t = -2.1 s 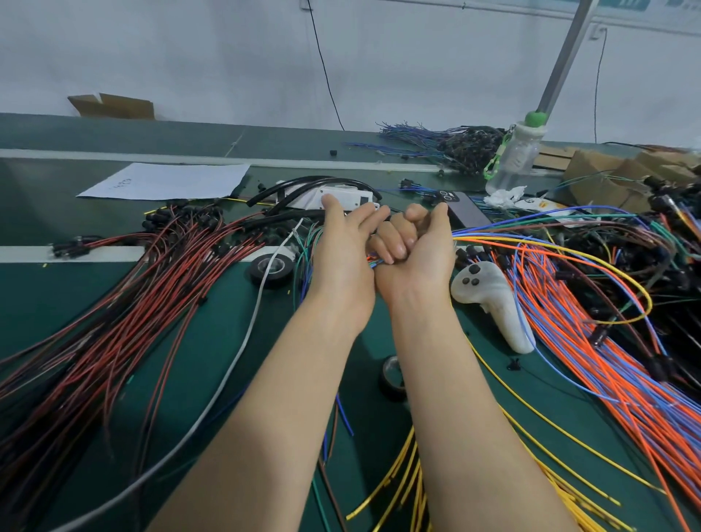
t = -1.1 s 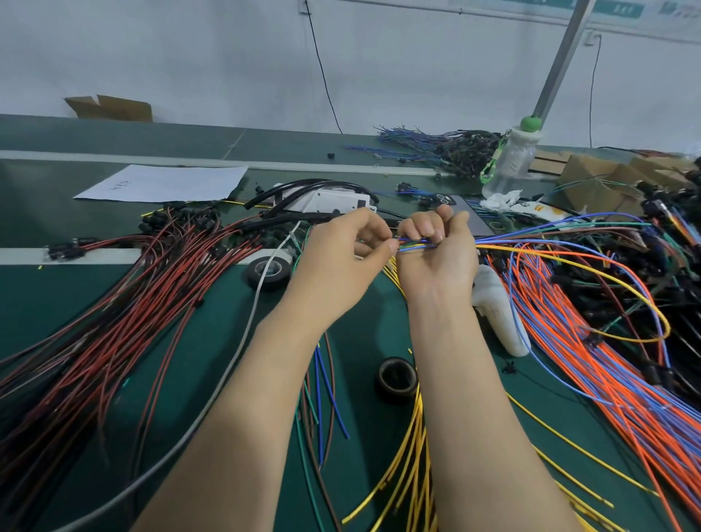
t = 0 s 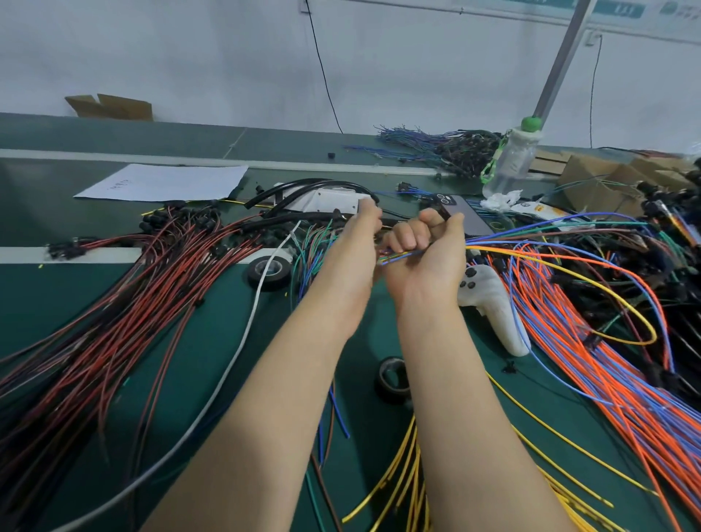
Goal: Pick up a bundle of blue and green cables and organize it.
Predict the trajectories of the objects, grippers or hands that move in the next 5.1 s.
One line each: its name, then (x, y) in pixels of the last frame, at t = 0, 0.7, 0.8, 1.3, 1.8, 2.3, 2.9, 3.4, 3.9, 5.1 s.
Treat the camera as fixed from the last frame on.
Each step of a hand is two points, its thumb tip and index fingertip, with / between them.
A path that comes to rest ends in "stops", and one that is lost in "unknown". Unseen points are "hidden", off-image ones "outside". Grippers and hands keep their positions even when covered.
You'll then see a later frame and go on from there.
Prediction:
bundle of blue, yellow, orange and green wires: (506, 245) (513, 244) (513, 245) (517, 246) (510, 244) (476, 236) (520, 244) (510, 244) (495, 243) (544, 226)
left hand: (372, 199)/(393, 208) (397, 250)/(390, 263) (399, 249)/(391, 264) (389, 256)/(396, 261) (349, 201)/(373, 216) (314, 206)/(363, 214) (399, 259)/(401, 263) (357, 205)/(380, 221) (363, 200)/(401, 221) (370, 243)/(372, 207)
right hand: (453, 210)/(424, 217) (465, 211)/(430, 218) (466, 213)/(433, 218) (467, 216)/(437, 220) (455, 212)/(429, 217) (406, 202)/(378, 211) (473, 213)/(443, 214) (460, 211)/(432, 214) (444, 209)/(410, 220) (506, 203)/(484, 208)

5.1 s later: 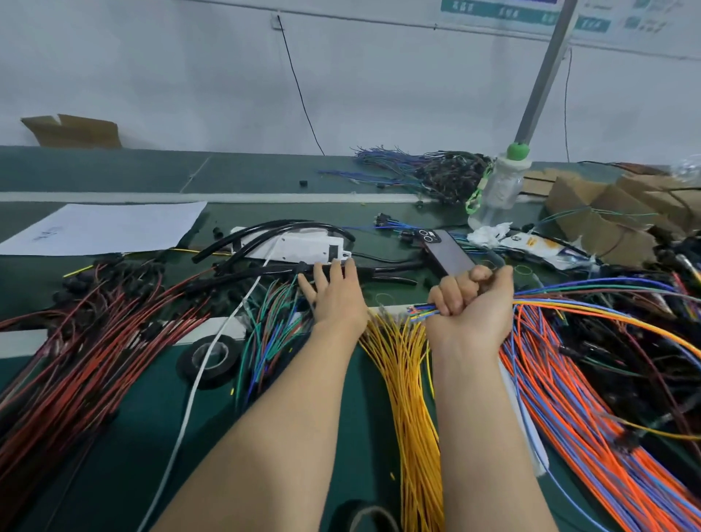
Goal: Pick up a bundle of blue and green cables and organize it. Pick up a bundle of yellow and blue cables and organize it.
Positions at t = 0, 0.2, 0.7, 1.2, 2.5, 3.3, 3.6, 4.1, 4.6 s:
bundle of blue, yellow, orange and green wires: (553, 299) (544, 298) (565, 296) (492, 319) (471, 313) (586, 355) (587, 356) (575, 341) (570, 338)
black plastic sleeve tube: (287, 271) (290, 268) (259, 255) (161, 472) (191, 331) (274, 354) (281, 360) (384, 239) (411, 232)
left hand: (344, 299)/(345, 254) (349, 280)/(357, 268) (445, 199)/(422, 225) (350, 340)/(341, 382) (331, 315)/(344, 325) (372, 341)/(381, 352) (373, 343)/(392, 362) (392, 334)/(391, 365) (390, 359)/(394, 364)
right hand: (502, 263)/(477, 276) (493, 265)/(472, 276) (514, 240)/(460, 244) (386, 295)/(388, 323) (362, 312)/(363, 331) (531, 299)/(496, 319) (535, 302)/(496, 320) (514, 288)/(472, 312) (507, 287)/(458, 315)

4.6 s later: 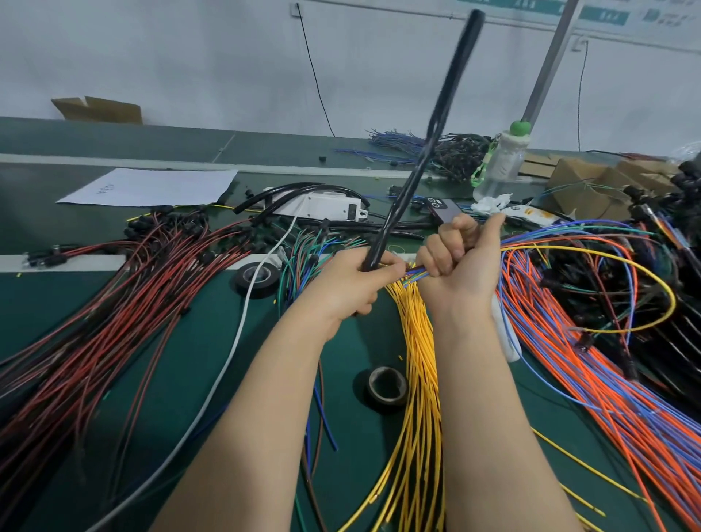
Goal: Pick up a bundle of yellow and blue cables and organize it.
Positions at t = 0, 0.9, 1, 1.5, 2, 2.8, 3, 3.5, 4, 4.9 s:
black plastic sleeve tube: (423, 162) (402, 167) (403, 163) (389, 181) (373, 191) (462, 169) (473, 169) (418, 134) (382, 179) (432, 169)
left hand: (402, 267)/(405, 268) (398, 255)/(401, 266) (396, 255)/(401, 269) (397, 265)/(396, 270) (400, 266)/(395, 269) (398, 258)/(386, 277) (395, 251)/(385, 271) (395, 253)/(400, 261) (395, 263)/(398, 264) (397, 263)/(394, 280)

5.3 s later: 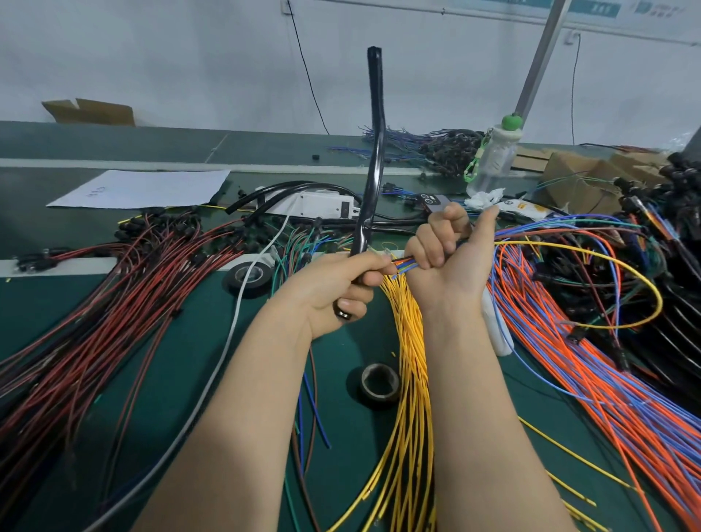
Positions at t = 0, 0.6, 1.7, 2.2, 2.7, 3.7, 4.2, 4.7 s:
bundle of blue, yellow, orange and green wires: (530, 235) (527, 244) (528, 242) (531, 244) (526, 248) (525, 263) (523, 256) (517, 253)
black plastic sleeve tube: (373, 181) (400, 133) (437, 135) (430, 161) (513, 164) (531, 170) (411, 134) (366, 132)
left hand: (389, 260)/(393, 271) (377, 250)/(376, 257) (388, 250)/(390, 269) (393, 257)/(396, 265) (400, 266)/(411, 263) (412, 263)/(413, 257) (392, 246)/(404, 251) (388, 246)/(403, 247)
right hand: (488, 203)/(448, 214) (485, 217)/(449, 221) (485, 216)/(451, 222) (488, 217)/(454, 222) (473, 227)/(450, 229) (472, 235)/(457, 234) (469, 227)/(452, 227) (457, 220)/(444, 221)

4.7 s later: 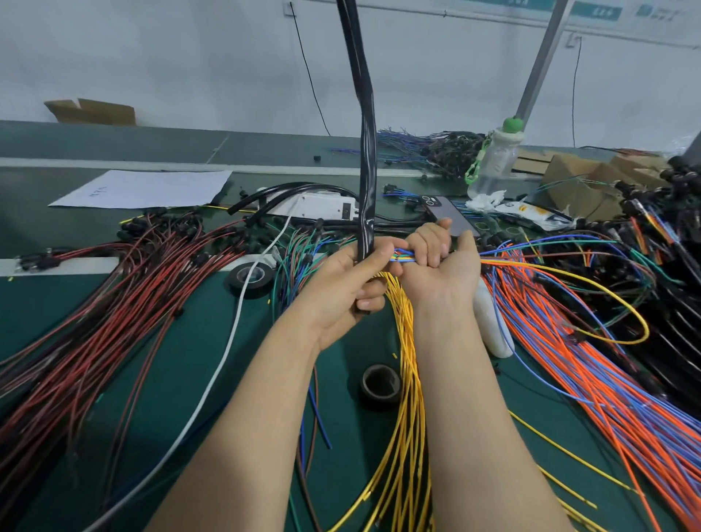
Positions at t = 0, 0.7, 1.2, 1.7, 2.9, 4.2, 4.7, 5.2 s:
bundle of blue, yellow, orange and green wires: (518, 256) (517, 254) (516, 252) (520, 254) (525, 250) (528, 248) (524, 248) (535, 246)
black plastic sleeve tube: (368, 134) (363, 133) (357, 134) (352, 135) (530, 172) (450, 131) (386, 136) (393, 125)
left hand: (390, 247)/(405, 249) (393, 253)/(404, 246) (390, 252)/(403, 248) (387, 246)/(405, 246) (402, 264)/(406, 264) (388, 254)/(405, 263) (395, 259)/(400, 253) (372, 228)/(384, 243)
right hand: (458, 222)/(445, 223) (458, 221)/(445, 223) (457, 218)/(444, 220) (463, 220)/(449, 220) (469, 225)/(447, 227) (479, 219)/(453, 221) (458, 218)/(452, 223) (470, 213)/(464, 219)

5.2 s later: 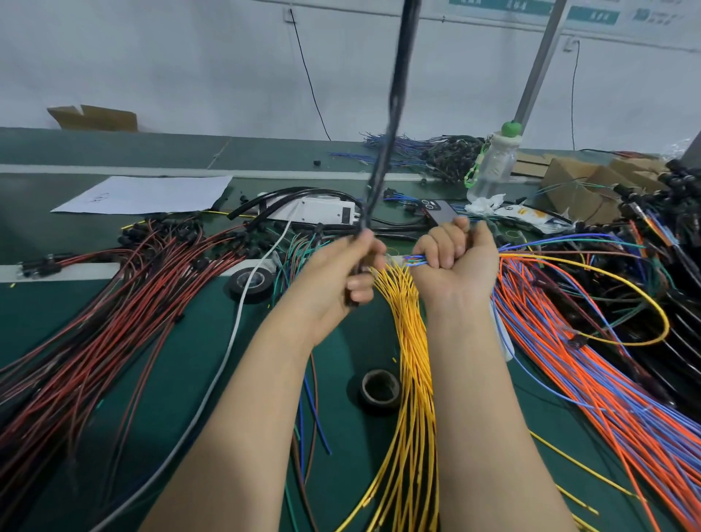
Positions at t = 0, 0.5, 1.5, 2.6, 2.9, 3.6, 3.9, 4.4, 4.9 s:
bundle of blue, yellow, orange and green wires: (533, 250) (545, 257) (494, 230) (481, 230) (471, 229) (473, 226) (476, 226) (477, 224) (472, 223)
black plastic sleeve tube: (391, 132) (293, 230) (371, 251) (383, 244) (375, 244) (376, 248) (377, 250) (371, 257) (331, 304)
left hand: (370, 233)/(383, 248) (354, 225)/(361, 239) (378, 275)/(377, 284) (369, 254)/(376, 277) (367, 248)/(378, 268) (368, 253)/(381, 269) (367, 251)/(378, 270) (367, 250)/(378, 273) (367, 251)/(375, 266)
right hand: (469, 218)/(463, 224) (499, 217)/(484, 219) (419, 212)/(388, 231) (390, 227)/(392, 244) (380, 229)/(379, 241) (381, 225)/(400, 250) (390, 219)/(386, 237) (392, 225)/(379, 233) (384, 230)/(384, 245)

